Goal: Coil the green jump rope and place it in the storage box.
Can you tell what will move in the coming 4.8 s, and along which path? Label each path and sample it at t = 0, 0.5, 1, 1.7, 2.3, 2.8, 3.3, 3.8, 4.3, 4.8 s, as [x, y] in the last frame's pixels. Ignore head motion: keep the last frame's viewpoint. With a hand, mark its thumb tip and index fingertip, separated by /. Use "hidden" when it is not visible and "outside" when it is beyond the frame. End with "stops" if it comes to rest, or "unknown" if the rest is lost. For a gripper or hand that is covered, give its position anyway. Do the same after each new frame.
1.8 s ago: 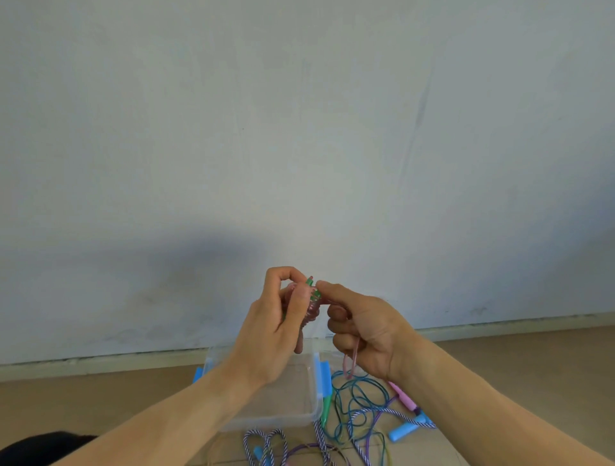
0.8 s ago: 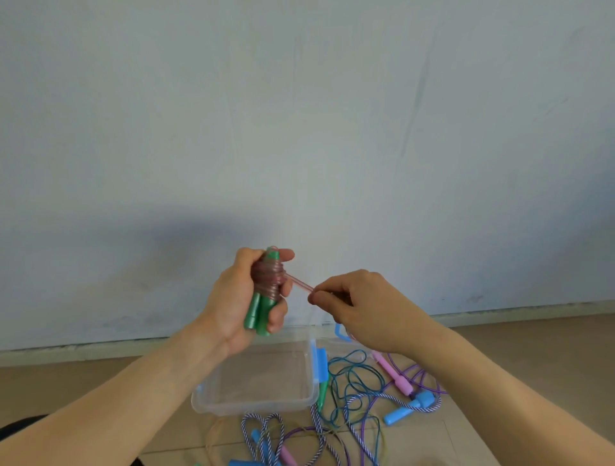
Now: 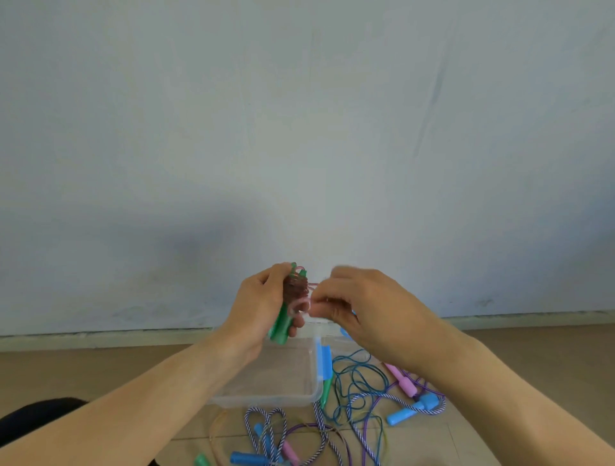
green-handled jump rope with pink cord: [292, 300] [294, 299] [293, 304] [305, 290] [308, 296] [308, 299] [300, 301] [298, 298] [297, 296] [307, 311]
left hand: [292, 265]/[305, 288] [290, 262]/[321, 286] [289, 271]/[315, 303] [295, 276]/[308, 290] [306, 289]/[300, 297] [307, 295]/[295, 300] [304, 297]/[289, 305] [300, 290]/[295, 296] [301, 293]/[293, 300] [326, 313]/[317, 318]
right hand: [306, 303]/[312, 306] [339, 257]/[320, 252] [333, 279]/[314, 271] [321, 294]/[312, 285] [328, 301]/[317, 289] [330, 298]/[318, 289] [311, 284]/[296, 292] [316, 289]/[300, 293] [319, 295]/[303, 283] [324, 304]/[308, 301]

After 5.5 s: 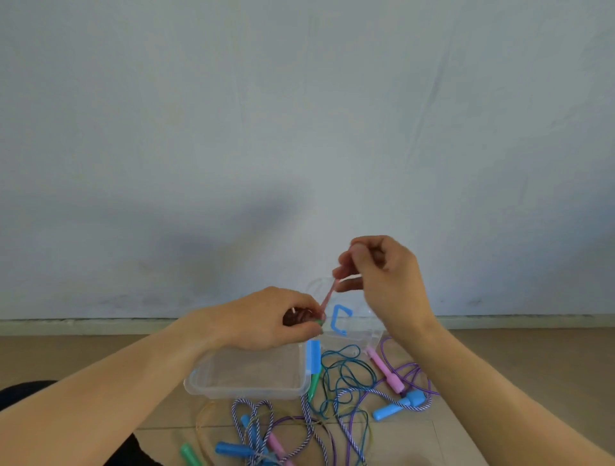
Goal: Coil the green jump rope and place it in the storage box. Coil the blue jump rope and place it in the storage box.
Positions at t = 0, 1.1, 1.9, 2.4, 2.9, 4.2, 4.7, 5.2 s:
green-handled jump rope with pink cord: [306, 315] [198, 314] [205, 370] [214, 374] stops
blue-handled jump rope with yellow-orange cord: [234, 449] [234, 449] [234, 449] [234, 449] [234, 449] outside [250, 385] [224, 335]
left hand: [322, 325]/[322, 320] [201, 277]/[207, 295] [184, 438]/[183, 451] [249, 462]/[253, 463] outside/[251, 435] [207, 441]/[205, 449] [266, 355]/[277, 373] [284, 316]/[263, 332]
right hand: [359, 249]/[351, 250] [194, 313]/[212, 315] [202, 371]/[208, 369] [261, 376]/[266, 382] outside [273, 442]/[280, 452] [271, 327]/[273, 330] [357, 261]/[362, 262]

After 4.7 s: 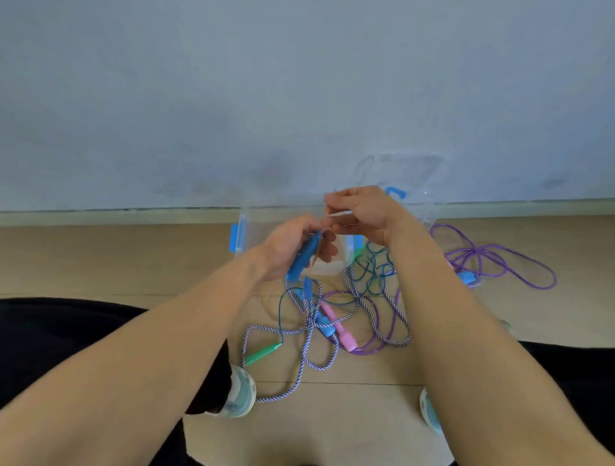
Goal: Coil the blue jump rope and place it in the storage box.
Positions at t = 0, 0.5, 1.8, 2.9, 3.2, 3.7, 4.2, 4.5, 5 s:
blue-handled jump rope with yellow-orange cord: [306, 257] [279, 201] [327, 120] [415, 144] [363, 152] [381, 80] [314, 107] [366, 118] [401, 165]
left hand: [321, 227]/[333, 243] [345, 172]/[323, 190] [335, 82]/[337, 93] [446, 170]/[440, 160] [357, 166]/[342, 208] outside [243, 41]/[273, 79] [364, 90]/[388, 115] [402, 178]/[381, 202]
right hand: [324, 199]/[327, 203] [432, 109]/[441, 106] [574, 48]/[587, 54] outside outside [364, 184]/[367, 208] [568, 106]/[518, 142] outside/[474, 32] outside

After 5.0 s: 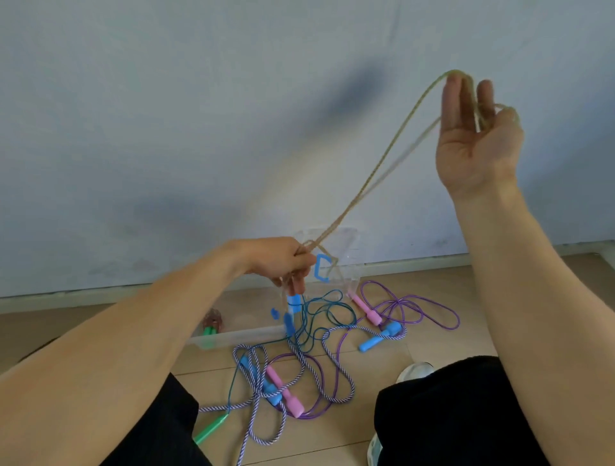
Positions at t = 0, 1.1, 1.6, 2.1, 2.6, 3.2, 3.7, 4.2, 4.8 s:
blue-handled jump rope with yellow-orange cord: [312, 245] [311, 248] [342, 234] [379, 229] [346, 213] [337, 215] [334, 219] [332, 220] [252, 181]
left hand: [316, 253]/[302, 272] [284, 170]/[295, 188] [272, 182]/[284, 205] [325, 199]/[333, 236] [336, 194]/[348, 215] [335, 219]/[331, 243] [334, 224]/[341, 230] [350, 216]/[356, 234] [266, 184]/[268, 189]
right hand: [489, 103]/[477, 85] [286, 265]/[296, 290] [322, 235]/[342, 257] [378, 167]/[378, 190] [355, 173]/[350, 167] [357, 182]/[353, 180] [352, 178]/[321, 189] [339, 176]/[332, 189] [430, 227]/[405, 232]

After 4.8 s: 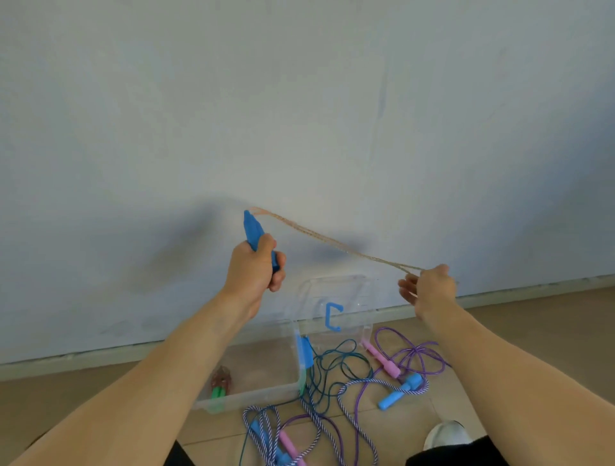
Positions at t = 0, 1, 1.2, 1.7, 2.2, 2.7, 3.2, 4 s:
blue-handled jump rope with yellow-orange cord: [259, 238] [313, 258] [309, 261] [312, 326] [338, 285] [297, 260] [337, 326] [303, 272]
left hand: [273, 242]/[275, 247] [330, 262]/[329, 270] [317, 272]/[317, 283] [313, 335]/[311, 330] [348, 317]/[334, 309] [301, 276]/[284, 279] [328, 334]/[320, 325] [290, 290]/[285, 277]
right hand: [439, 273]/[414, 278] [326, 246]/[313, 257] [322, 264]/[318, 279] [322, 326]/[332, 329] [323, 257]/[332, 279] [312, 287]/[322, 303] [334, 320]/[349, 302] [315, 298]/[327, 305]

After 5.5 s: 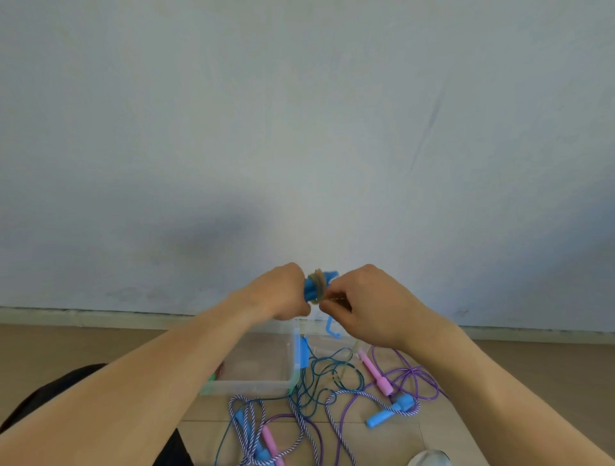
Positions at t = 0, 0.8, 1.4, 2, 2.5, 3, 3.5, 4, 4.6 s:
blue-handled jump rope with yellow-orange cord: [318, 285] [344, 266] [319, 261] [339, 325] [340, 267] [271, 216] [223, 213] [278, 255] [303, 265]
left hand: [301, 302]/[295, 298] [359, 294]/[353, 269] [335, 257]/[318, 285] [364, 293]/[333, 346] [345, 242]/[358, 287] [265, 198]/[289, 226] [219, 194]/[225, 222] [282, 232]/[287, 268] [303, 241]/[319, 290]
right hand: [319, 298]/[342, 314] [358, 266]/[359, 281] [332, 297]/[351, 306] [344, 296]/[354, 295] [351, 261]/[347, 270] [374, 271]/[375, 294] [454, 323]/[456, 338] [383, 278]/[381, 275] [321, 263]/[314, 276]

